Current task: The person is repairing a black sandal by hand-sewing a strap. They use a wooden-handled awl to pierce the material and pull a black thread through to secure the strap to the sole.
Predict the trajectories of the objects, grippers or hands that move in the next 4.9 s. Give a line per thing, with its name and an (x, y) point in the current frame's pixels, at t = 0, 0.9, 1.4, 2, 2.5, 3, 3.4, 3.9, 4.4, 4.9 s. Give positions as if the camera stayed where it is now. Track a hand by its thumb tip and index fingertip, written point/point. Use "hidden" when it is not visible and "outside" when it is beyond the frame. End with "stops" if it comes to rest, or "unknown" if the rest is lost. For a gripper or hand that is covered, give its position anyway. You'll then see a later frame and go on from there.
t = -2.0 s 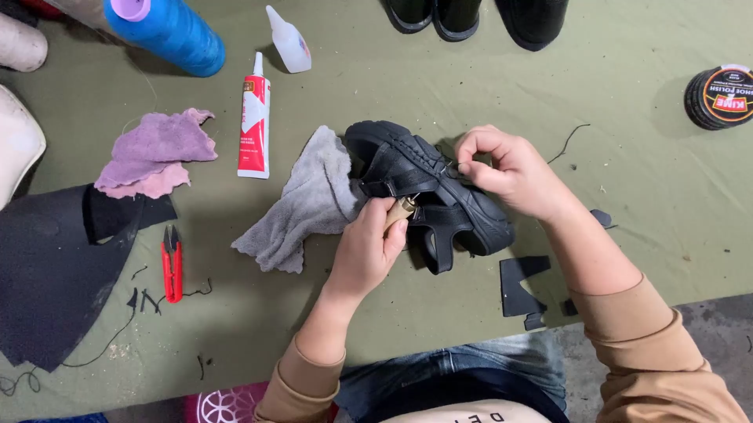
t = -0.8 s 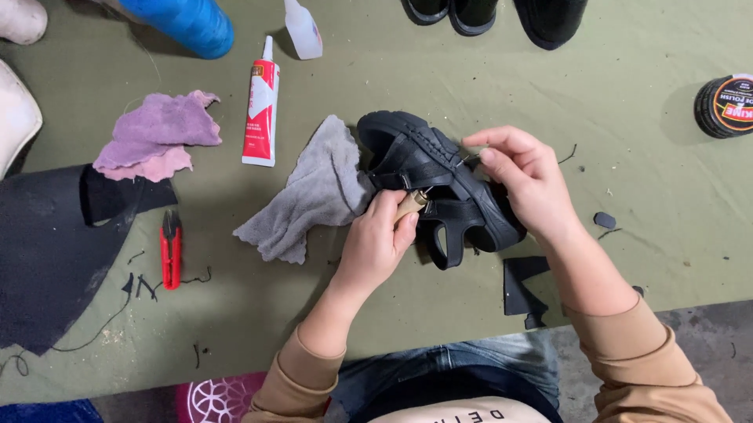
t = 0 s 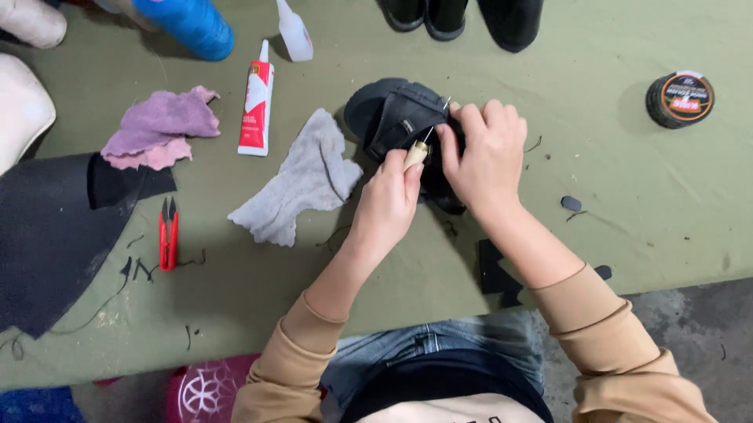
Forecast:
wooden-handled awl: (416, 154) (415, 174) (417, 180) (417, 187) (408, 206) (404, 199) (394, 200) (401, 191) (400, 188) (375, 205)
long black thread: (532, 146) (532, 146) (532, 146) (532, 146) (350, 229) (343, 231) (338, 235) (338, 234) (338, 233) (396, 199)
left hand: (417, 166)/(409, 162) (414, 188)/(411, 186) (410, 189)/(425, 197) (408, 193)/(428, 204) (403, 213)/(420, 223) (402, 207)/(416, 217) (391, 209)/(398, 219) (400, 197)/(392, 217) (400, 193)/(399, 212) (379, 212)/(391, 218)

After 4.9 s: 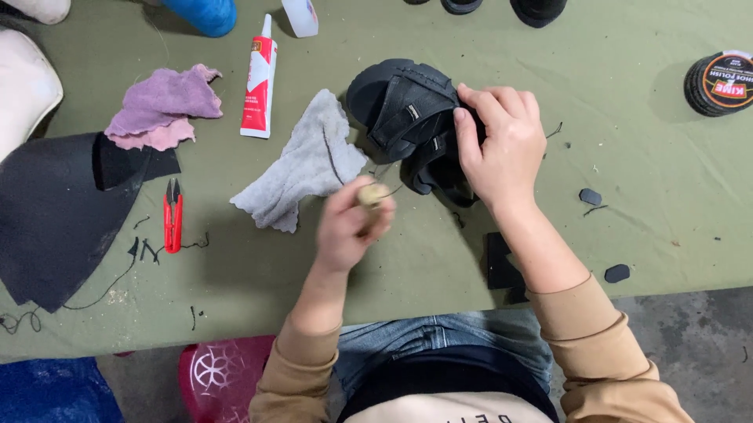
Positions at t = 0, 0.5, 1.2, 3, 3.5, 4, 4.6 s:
black strap sandal: (426, 125) (431, 132) (431, 155) (445, 151) (443, 150) (435, 162) (425, 161)
wooden-handled awl: (373, 196) (258, 139) (339, 94) (391, 70) (392, 72) (371, 103) (372, 106)
long black thread: (398, 189) (325, 170) (449, 132) hidden hidden hidden (566, 170)
left hand: (377, 203)/(390, 210) (287, 132)/(290, 118) (367, 80)/(370, 88) (395, 75)/(392, 73) (397, 74)/(395, 76) (386, 84)/(385, 97) (384, 89)/(388, 95)
right hand: (461, 108)/(459, 94) (480, 131)/(525, 63) (466, 139)/(446, 128) unknown

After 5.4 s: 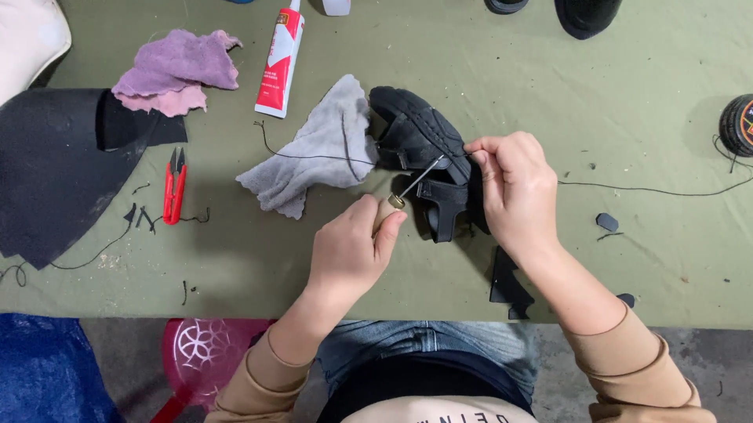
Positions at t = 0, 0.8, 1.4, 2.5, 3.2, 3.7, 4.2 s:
black strap sandal: (433, 160) (431, 158) (434, 156) (452, 170) (455, 175) (463, 151) (444, 168)
wooden-handled awl: (392, 207) (394, 197) (396, 192) (445, 116) (449, 114) (333, 103) (339, 132)
long black thread: (565, 183) (554, 186) (557, 183) (567, 183) (587, 191) (602, 191) (602, 191)
left hand: (401, 215)/(378, 230) (403, 205)/(374, 214) (404, 194)/(386, 213) (459, 123)/(449, 106) (461, 125)/(452, 105) (352, 108)/(332, 90) (421, 178)/(428, 171)
right hand: (481, 148)/(472, 153) (468, 161)/(469, 150) (479, 142)/(469, 143) (501, 132)/(493, 159) (519, 177)/(489, 162) (502, 179)/(509, 148) (467, 189)/(472, 170)

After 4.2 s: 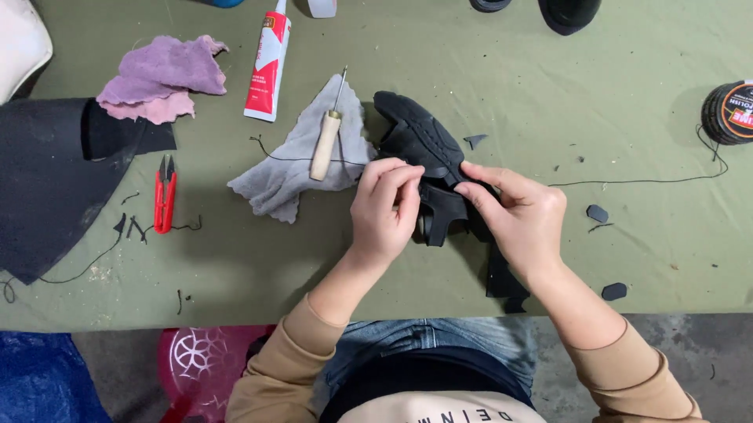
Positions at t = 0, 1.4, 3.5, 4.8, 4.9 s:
black strap sandal: (435, 165) (460, 142) (488, 136) (470, 135) (471, 135)
long black thread: (576, 182) (610, 145) (703, 173) (649, 159) (651, 156)
left hand: (412, 176)/(419, 169) (437, 147)/(457, 147) (397, 161)/(404, 121) (417, 141)/(415, 151) (410, 153)/(411, 165)
right hand: (458, 185)/(462, 166) (490, 156)/(497, 136) (737, 203)/(744, 171) (453, 209)/(488, 153) (450, 210)/(478, 159)

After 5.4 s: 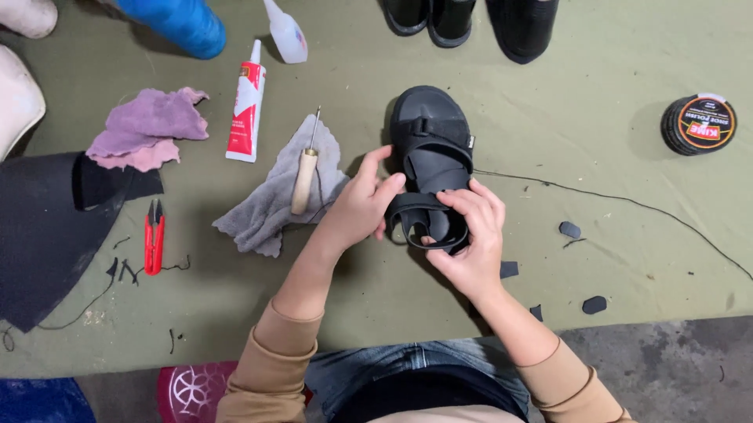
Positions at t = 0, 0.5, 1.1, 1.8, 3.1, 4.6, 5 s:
black strap sandal: (432, 168) (425, 173) (416, 180) (421, 173) (416, 177) (411, 181) (421, 177)
wooden-handled awl: (306, 170) (306, 170) (306, 170) (306, 170) (306, 170) (289, 165) (191, 110)
long black thread: (574, 189) (571, 191) (565, 198) (547, 188) stops
left hand: (400, 178)/(388, 153) (380, 198)/(379, 185) (374, 215)/(379, 221) (417, 180)/(425, 200) (373, 160)/(374, 176) (311, 179)/(288, 141) (227, 118)/(200, 99)
right hand: (419, 236)/(440, 197) (418, 242)/(436, 202) (415, 244)/(431, 221) (417, 242)/(429, 210) (453, 201)/(455, 171) (435, 253)/(430, 203) (437, 248)/(435, 203)

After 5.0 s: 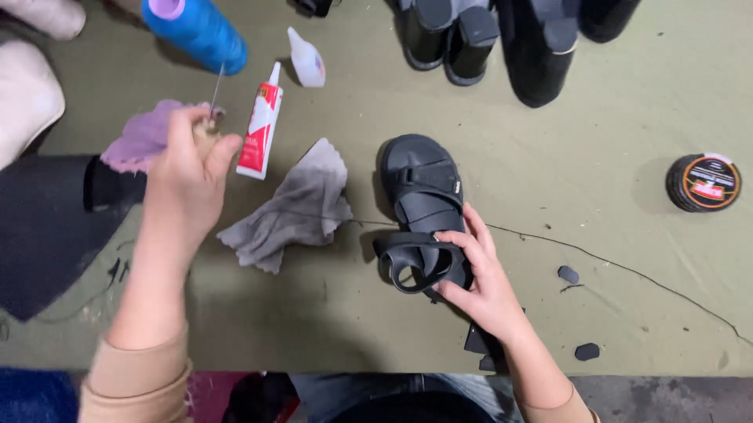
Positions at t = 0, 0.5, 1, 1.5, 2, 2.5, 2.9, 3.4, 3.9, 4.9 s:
wooden-handled awl: (207, 133) (403, 241) (411, 225) (411, 226) (420, 234) (425, 228) (432, 229) (437, 230) (445, 229) (431, 224)
left hand: (242, 145)/(217, 123) (403, 255)/(366, 254) (415, 237)/(382, 232) (411, 235)/(384, 231) (415, 249)/(394, 235) (425, 237)/(396, 242) (427, 236)/(402, 246) (422, 247)/(414, 246) (429, 239)/(426, 239) (438, 230)/(415, 222)
right hand: (435, 286)/(437, 241) (436, 287)/(448, 239) (434, 277)/(454, 236) (432, 277)/(450, 237) (433, 279)/(452, 238) (445, 269)/(448, 240) (436, 262)/(446, 241) (434, 257)/(446, 240) (436, 255)/(447, 239) (443, 251)/(442, 235)

